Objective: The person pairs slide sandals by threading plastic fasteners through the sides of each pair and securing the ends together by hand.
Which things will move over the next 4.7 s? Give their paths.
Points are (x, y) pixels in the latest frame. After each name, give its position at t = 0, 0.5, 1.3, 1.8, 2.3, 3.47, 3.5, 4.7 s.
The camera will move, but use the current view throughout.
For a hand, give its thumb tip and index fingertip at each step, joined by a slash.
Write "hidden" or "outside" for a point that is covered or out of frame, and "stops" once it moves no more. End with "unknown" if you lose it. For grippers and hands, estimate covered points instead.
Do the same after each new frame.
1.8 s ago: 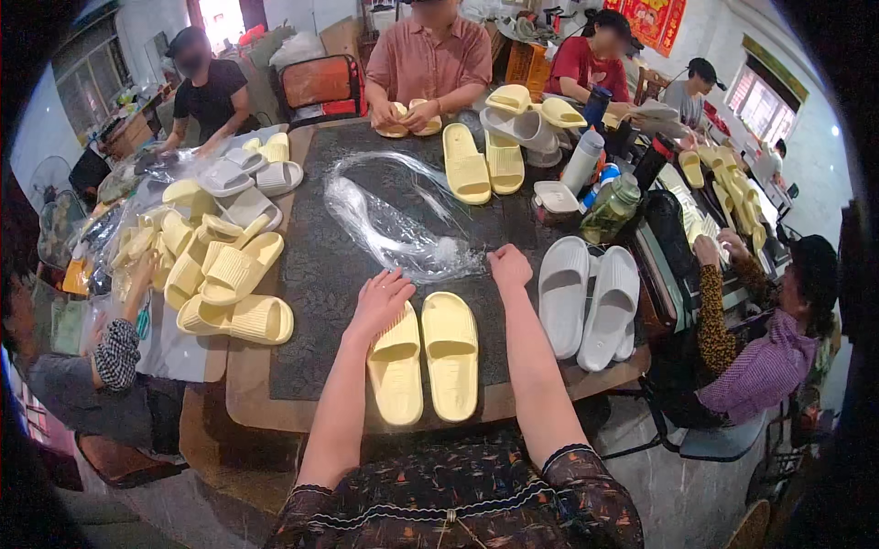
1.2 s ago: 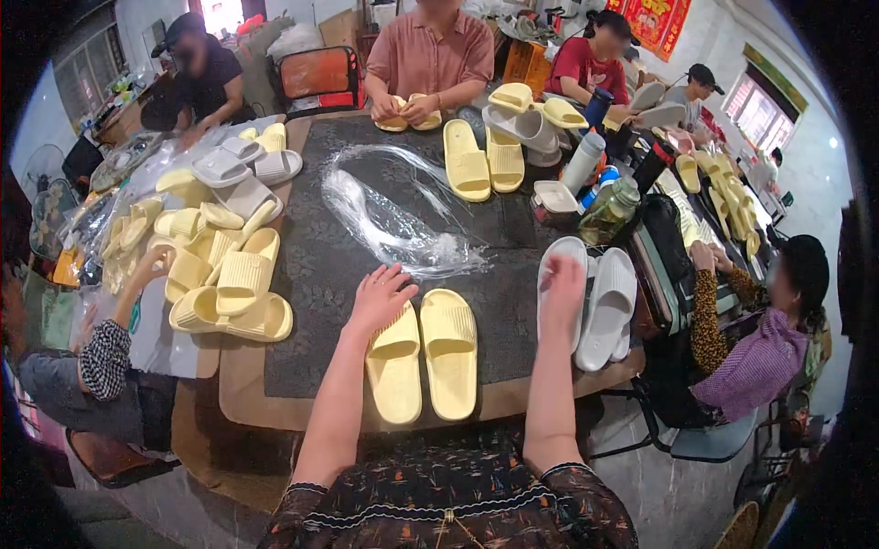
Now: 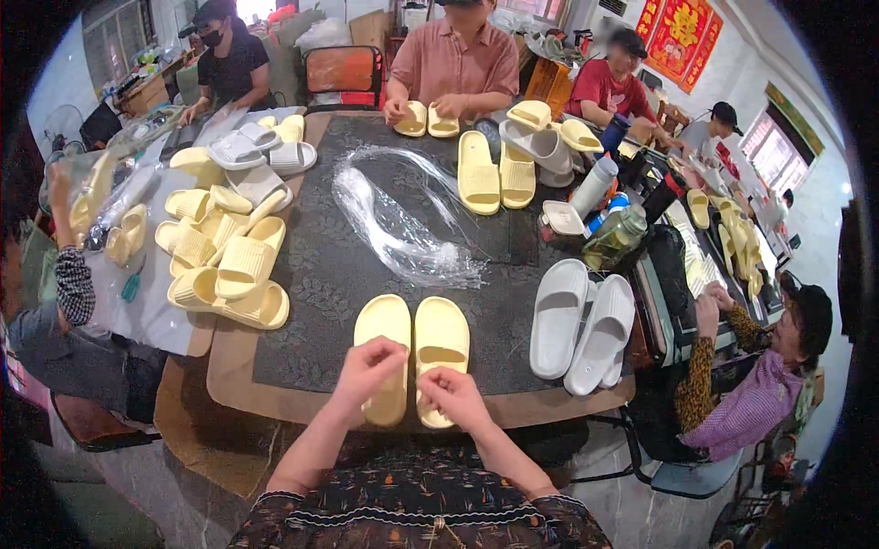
thin clear plastic fastener: (413, 366) (389, 366) (390, 326) (381, 331) (392, 333) (432, 335) (434, 335) (458, 341)
left hand: (403, 357)/(402, 359) (365, 327)/(360, 318) (390, 301)/(380, 296) (372, 306)/(362, 305) (341, 281)/(338, 279) (397, 277)/(395, 281) (402, 277)/(400, 281) (438, 314)/(433, 310)
right hand: (421, 382)/(421, 378) (416, 404)/(423, 411) (391, 354)/(396, 354) (392, 354)/(398, 355) (443, 377)/(446, 376) (473, 371)/(471, 380) (473, 371)/(471, 380) (501, 363)/(501, 351)

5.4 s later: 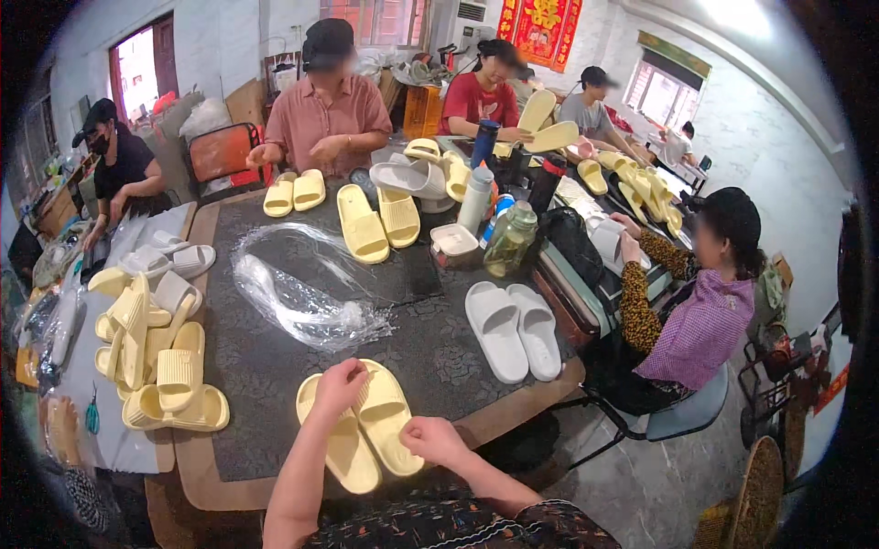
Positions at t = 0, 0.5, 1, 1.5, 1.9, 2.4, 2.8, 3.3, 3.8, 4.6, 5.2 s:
thin clear plastic fastener: (385, 405) (374, 391) (370, 385) (359, 394) (336, 360) (340, 356) (341, 357) (343, 355) (338, 360) stops
left hand: (366, 375)/(361, 371) (376, 372)/(371, 370) (362, 367)/(361, 363) (345, 361)/(344, 361) (330, 347)/(333, 346) (330, 353)/(335, 347) (334, 354)/(335, 348) (335, 352)/(336, 346) (332, 356)/(333, 351) (329, 357)/(330, 354) (329, 361)/(331, 360)
right hand: (401, 436)/(406, 435) (377, 411)/(388, 411) (378, 408)/(391, 413) (376, 424)/(390, 425) (345, 363)/(351, 350) (349, 363)/(350, 361) (349, 363)/(351, 364) (349, 361)/(351, 361) (345, 366)/(347, 365) stops

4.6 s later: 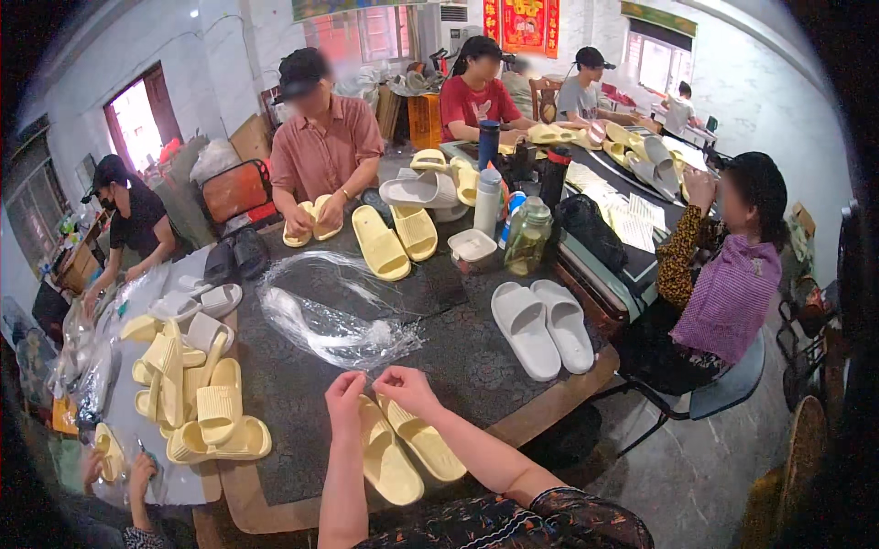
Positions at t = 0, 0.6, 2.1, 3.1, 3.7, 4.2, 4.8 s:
left hand: (362, 378)/(363, 375) (363, 381)/(364, 380) (367, 377)/(370, 370) (370, 379)/(372, 374) (376, 382)/(379, 378) (374, 378)/(378, 377) (380, 383)/(382, 386)

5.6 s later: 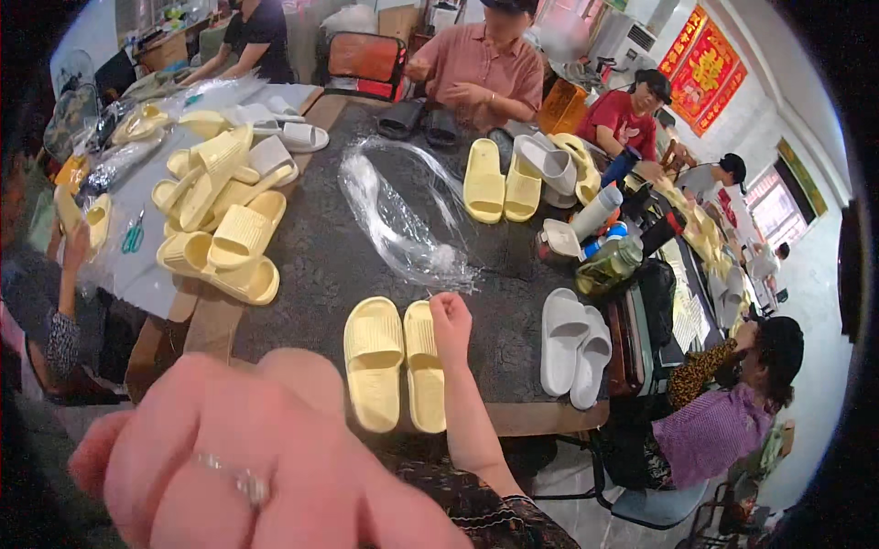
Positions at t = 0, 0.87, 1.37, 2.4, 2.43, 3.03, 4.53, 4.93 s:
yellow slide sandal: (374, 362) (374, 362) (374, 362) (374, 362) (374, 362) (377, 363) (560, 320) (560, 320)
yellow slide sandal: (424, 365) (424, 365) (424, 365) (427, 365) (426, 365) (438, 362) (615, 337) (615, 337)
yellow slide sandal: (196, 258) (196, 258) (196, 258) (196, 258) (196, 258) (199, 256) (372, 352) (375, 355)
yellow slide sandal: (243, 277) (243, 277) (243, 277) (243, 277) (243, 277) (254, 278) (412, 393) (420, 385)
thin clear plastic fastener: (430, 296) (430, 297) (435, 295) (445, 289) (446, 290) (419, 377) hidden hidden
left hand: (139, 459)/(192, 493) outside/(144, 519) (117, 530)/(135, 507) (364, 362)/(356, 371) (375, 350)/(366, 356) (256, 261)/(214, 235) (382, 358)/(371, 312) (384, 352)/(359, 318)

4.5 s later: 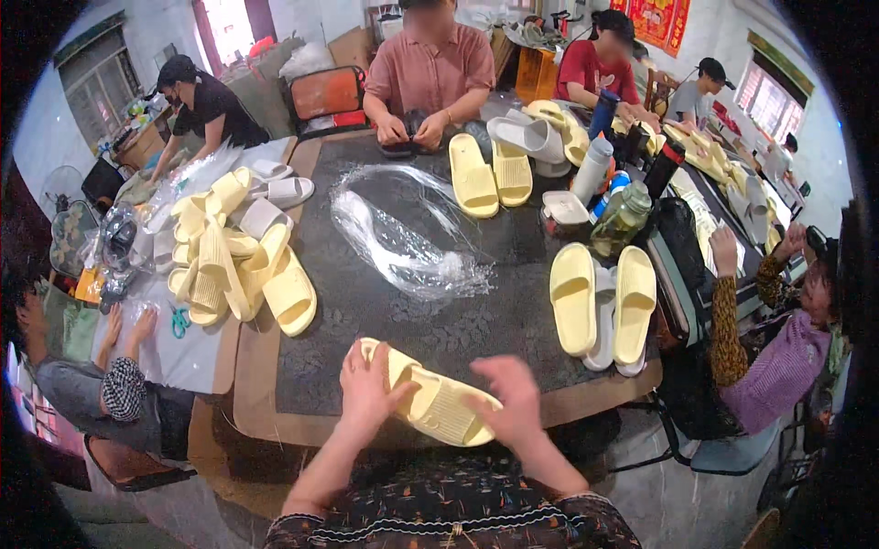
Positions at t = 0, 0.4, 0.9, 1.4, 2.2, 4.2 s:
yellow slide sandal: (401, 379) (403, 382) (365, 382) (407, 390) (406, 385) (401, 394)
yellow slide sandal: (448, 409) (449, 402) (486, 373) (458, 378) stops
thin clear plastic fastener: hidden hidden hidden (487, 289) (556, 275) (437, 391)
left hand: (411, 382)/(387, 342) (411, 376)/(379, 350) (374, 374)/(380, 339) (440, 373)/(438, 328) (444, 367)/(441, 339) (430, 393)/(432, 391)
right hand: (467, 396)/(480, 367) (443, 385)/(458, 352) (488, 364)/(478, 354) (489, 303)/(497, 288) (580, 274)/(572, 273) (441, 402)/(442, 392)

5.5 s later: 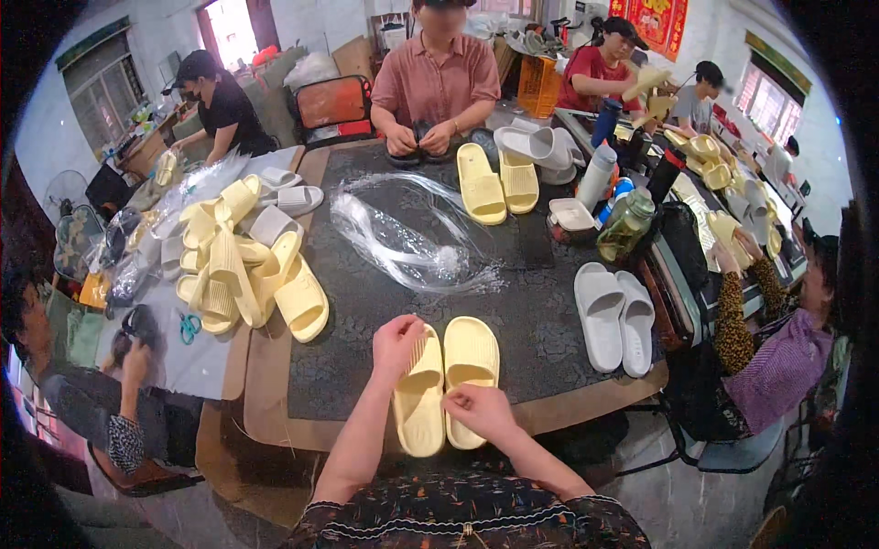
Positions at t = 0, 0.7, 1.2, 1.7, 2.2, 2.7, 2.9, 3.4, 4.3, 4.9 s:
thin clear plastic fastener: (434, 364) (474, 349) (464, 351) (462, 369) (451, 341) (440, 319) stops
left hand: (418, 324)/(418, 323) (406, 317)/(411, 316) (465, 326)/(464, 321) (466, 347)/(463, 346) (436, 315)/(439, 311) (432, 313)/(436, 307) (431, 311)/(435, 304) (440, 320)/(443, 315) stops
right hand: (445, 403)/(451, 398) (543, 365)/(537, 371) (464, 372)/(458, 380) (463, 382)/(458, 381) (471, 386)/(471, 377) (444, 332)/(443, 330) (449, 328)/(449, 326) stops

